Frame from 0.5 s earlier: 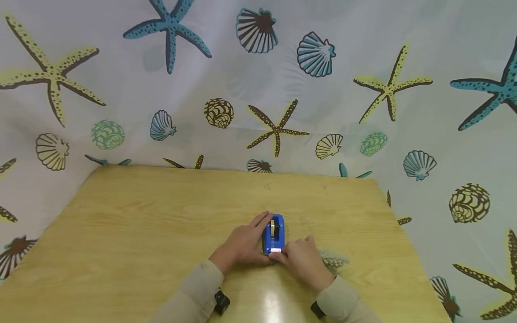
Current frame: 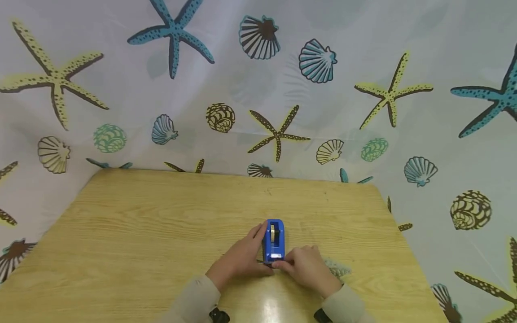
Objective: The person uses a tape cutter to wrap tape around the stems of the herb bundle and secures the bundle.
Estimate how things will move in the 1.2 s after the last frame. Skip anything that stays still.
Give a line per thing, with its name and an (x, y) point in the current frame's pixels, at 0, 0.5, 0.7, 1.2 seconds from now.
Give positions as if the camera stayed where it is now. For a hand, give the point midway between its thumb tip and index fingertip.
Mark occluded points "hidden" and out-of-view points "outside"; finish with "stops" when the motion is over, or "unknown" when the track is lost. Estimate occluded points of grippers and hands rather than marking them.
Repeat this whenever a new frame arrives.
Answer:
left hand: (257, 236) (250, 261) stops

